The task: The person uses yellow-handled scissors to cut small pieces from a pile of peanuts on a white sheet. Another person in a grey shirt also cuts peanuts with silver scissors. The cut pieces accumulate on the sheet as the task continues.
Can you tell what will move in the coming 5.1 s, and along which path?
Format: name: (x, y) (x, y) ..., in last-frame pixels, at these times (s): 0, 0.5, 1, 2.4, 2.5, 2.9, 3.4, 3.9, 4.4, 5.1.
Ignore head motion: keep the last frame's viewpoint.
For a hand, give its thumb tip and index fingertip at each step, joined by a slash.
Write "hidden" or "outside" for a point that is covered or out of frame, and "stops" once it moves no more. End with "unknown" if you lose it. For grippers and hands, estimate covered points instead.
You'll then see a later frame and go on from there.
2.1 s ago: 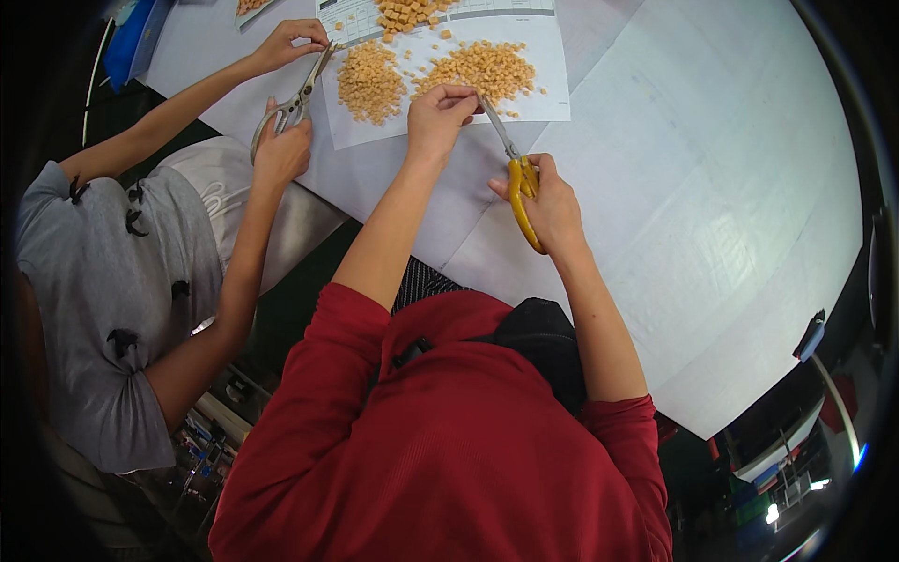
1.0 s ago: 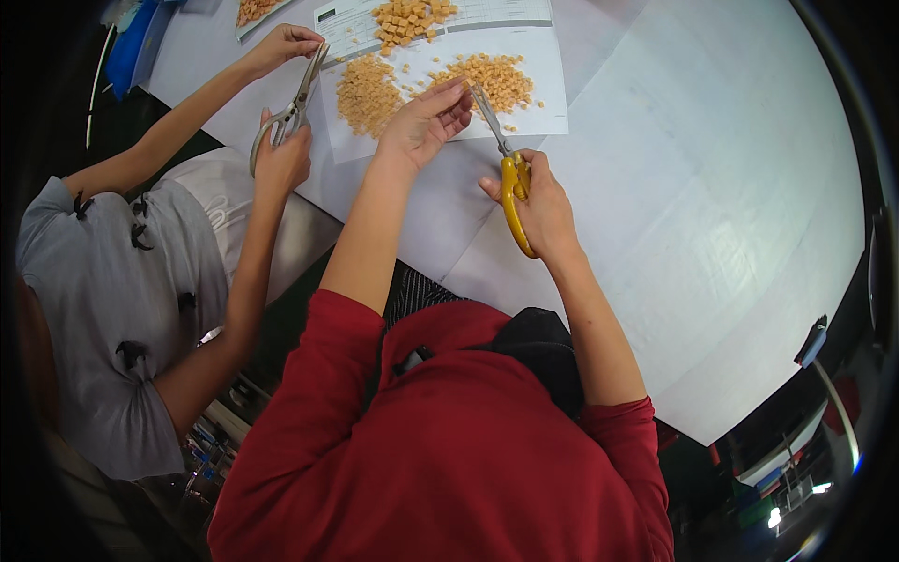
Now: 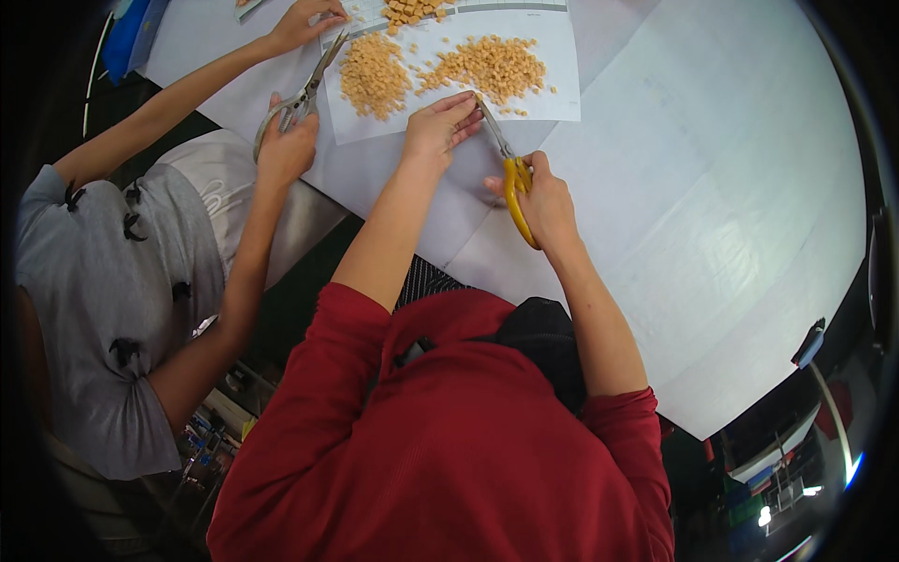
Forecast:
yellow-handled scissors: (511, 167) (515, 166) (512, 169) (517, 162) (518, 156) (538, 151) (521, 158) (520, 160) (517, 158) (532, 157)
left hand: (472, 100)/(471, 96) (470, 102)/(472, 97) (466, 100)/(466, 94) (470, 89)/(467, 78) (472, 84)/(468, 75) (485, 91)/(483, 82) (470, 78)/(472, 71) (472, 81)/(473, 74) (471, 83)/(468, 76) (478, 98)/(476, 94)
right hand: (483, 181)/(526, 169) (489, 180)/(529, 170) (484, 186)/(526, 172) (489, 177)/(531, 164) (491, 172)/(535, 160) (508, 160)/(549, 156) (492, 174)/(535, 157) (491, 177)/(536, 162) (488, 174)/(533, 158) (502, 167)/(543, 160)

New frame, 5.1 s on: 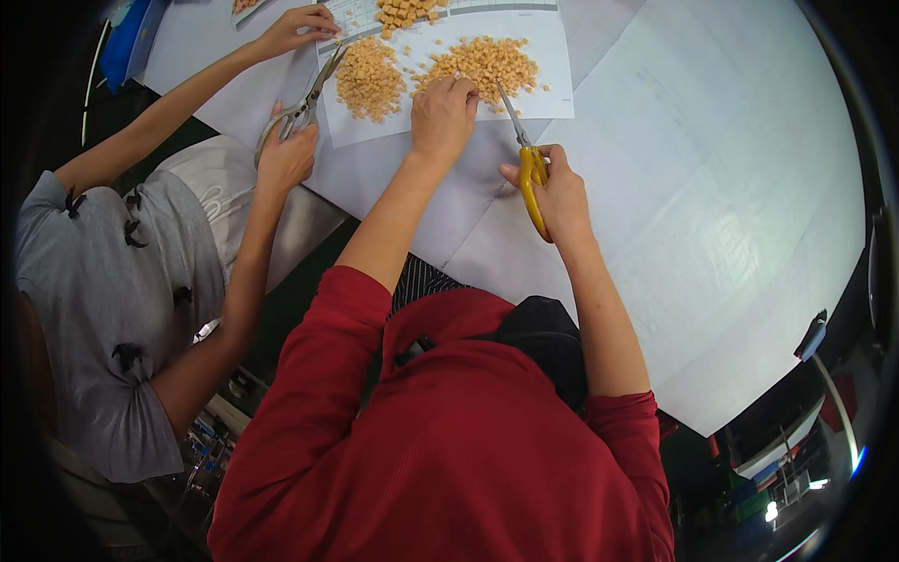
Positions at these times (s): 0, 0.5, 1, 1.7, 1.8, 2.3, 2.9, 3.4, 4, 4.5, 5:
left hand: (474, 98)/(471, 95) (470, 82)/(474, 85) (470, 85)/(475, 87) (477, 91)/(476, 89) (477, 91)/(474, 89) (468, 89)/(468, 80) (464, 97)/(461, 87) (469, 92)/(465, 89) (472, 85)/(467, 78) (435, 20)/(428, 17) (449, 68)/(459, 63)
right hand: (499, 167)/(540, 159) (490, 174)/(531, 157) (487, 174)/(524, 163) (489, 174)/(525, 164) (489, 175)/(526, 165) (488, 174)/(528, 162) (494, 170)/(535, 158) (496, 178)/(535, 162) (490, 172)/(532, 158) (508, 156)/(547, 145) (485, 181)/(526, 158)

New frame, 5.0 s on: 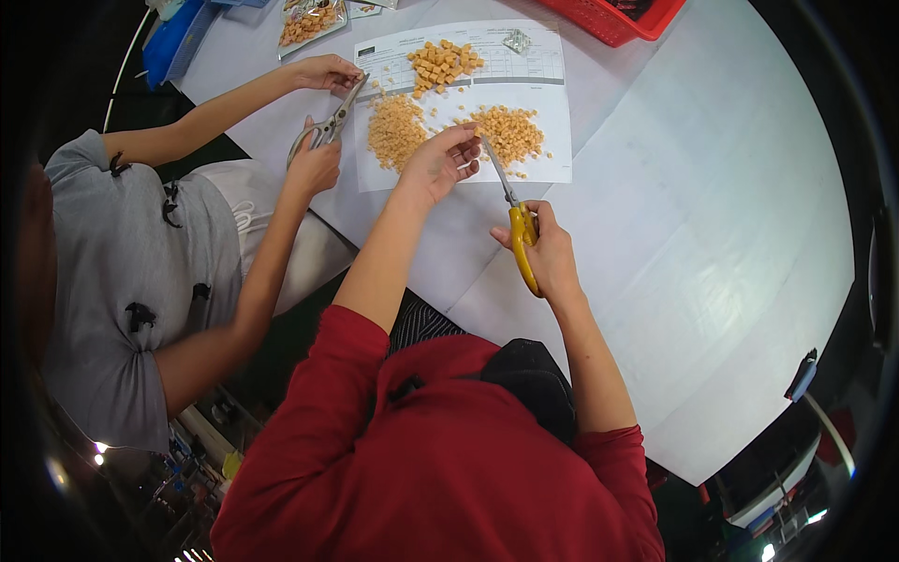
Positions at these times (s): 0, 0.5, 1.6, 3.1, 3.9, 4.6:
yellow-handled scissors: (515, 212) (515, 224) (515, 226) (513, 222) (511, 227) (537, 210)
small tan peanut piece: (478, 131) (475, 146) (485, 163) (484, 161) (479, 161) hidden
left hand: (468, 130)/(476, 127) (466, 144)/(471, 143) (477, 165)/(479, 163) (478, 162)/(477, 159) (474, 162)/(475, 154) (490, 162)/(489, 150)
right hand: (491, 230)/(527, 213) (487, 241)/(524, 225) (491, 238)/(524, 227) (491, 234)/(525, 226) (487, 241)/(526, 226) (512, 217)/(546, 216)

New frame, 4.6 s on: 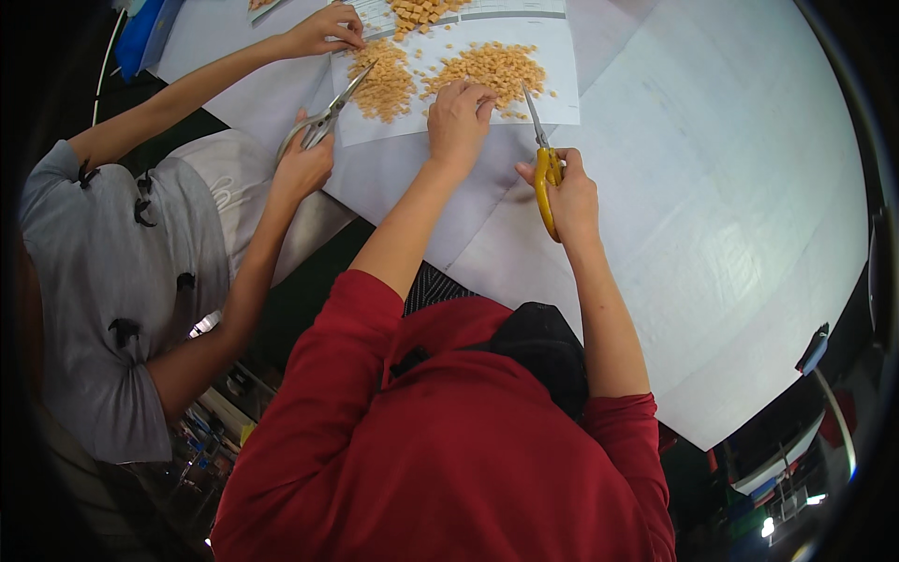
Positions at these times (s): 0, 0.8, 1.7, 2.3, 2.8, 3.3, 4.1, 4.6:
yellow-handled scissors: (544, 157) (528, 167) (524, 168) (543, 163) (521, 171) stops
right hand: (515, 166)/(554, 163) (500, 184)/(542, 168) (497, 185)/(540, 166) (514, 173)/(555, 166) (497, 186)/(538, 169) (492, 188)/(534, 172) stops

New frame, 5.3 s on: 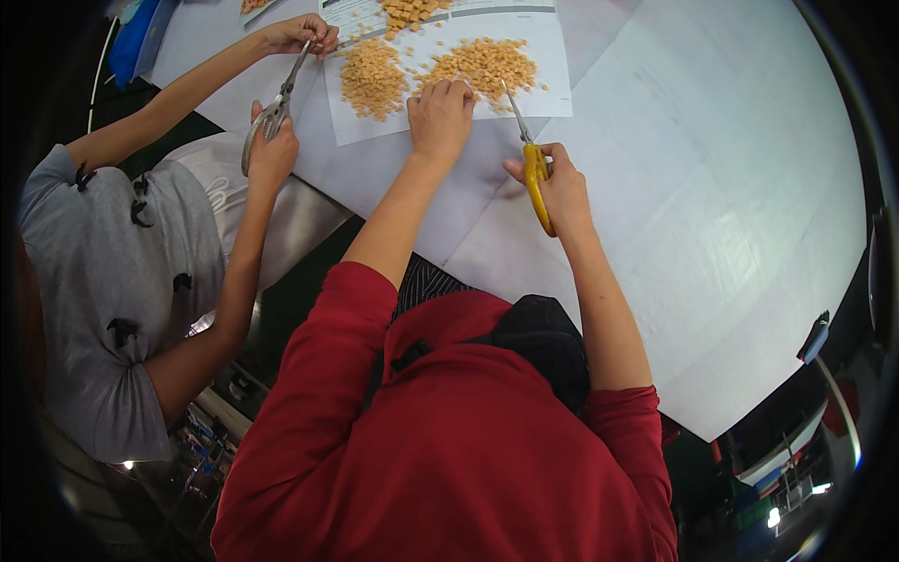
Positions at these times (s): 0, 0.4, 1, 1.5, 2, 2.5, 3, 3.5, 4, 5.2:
yellow-handled scissors: (530, 153) (517, 162) (512, 156) (539, 152) (534, 149) (515, 153) (506, 160) (507, 162) (509, 163) (533, 165)
small tan peanut piece: hidden hidden hidden hidden hidden (473, 71) (466, 85) (468, 94) (475, 101) hidden
left hand: (471, 101)/(464, 96) (465, 95)/(460, 89) (467, 90)/(460, 74) (438, 12)/(437, 6) (444, 20)/(441, 14) (464, 72)/(464, 72) (457, 87)/(457, 84) (460, 96)/(460, 93) (469, 103)/(468, 100) (468, 93)/(461, 88)
right hand: (501, 162)/(540, 158) (490, 176)/(531, 162) (488, 172)/(528, 159) (512, 160)/(548, 155) (507, 162)/(545, 153) (485, 172)/(529, 153) (478, 178)/(522, 161) (481, 178)/(522, 162) (484, 177)/(524, 166) (507, 177)/(547, 167)

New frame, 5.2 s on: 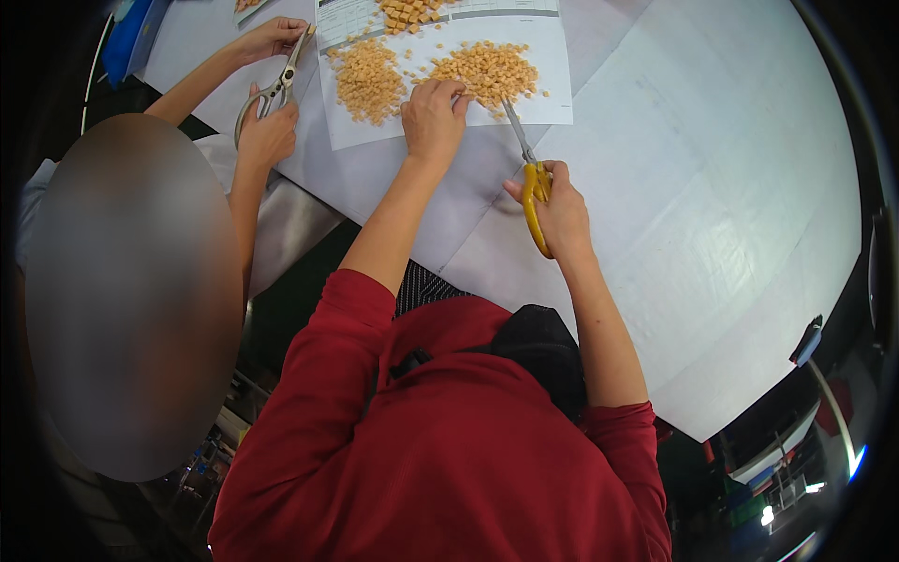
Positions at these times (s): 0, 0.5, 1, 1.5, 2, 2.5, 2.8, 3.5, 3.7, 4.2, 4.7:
yellow-handled scissors: (531, 171) (508, 167) (512, 169) (511, 168) (509, 171) (511, 170) (509, 167) (508, 164) (508, 160) (519, 144) (525, 153)
right hand: (504, 183)/(545, 173) (480, 183)/(521, 169) (485, 186)/(527, 167) (484, 186)/(523, 169) (484, 189)/(524, 169) (485, 187)/(526, 167) (488, 186)/(526, 166) (481, 179)/(524, 167) (481, 176)/(524, 161) (493, 158)/(534, 152) (500, 164)/(540, 159)

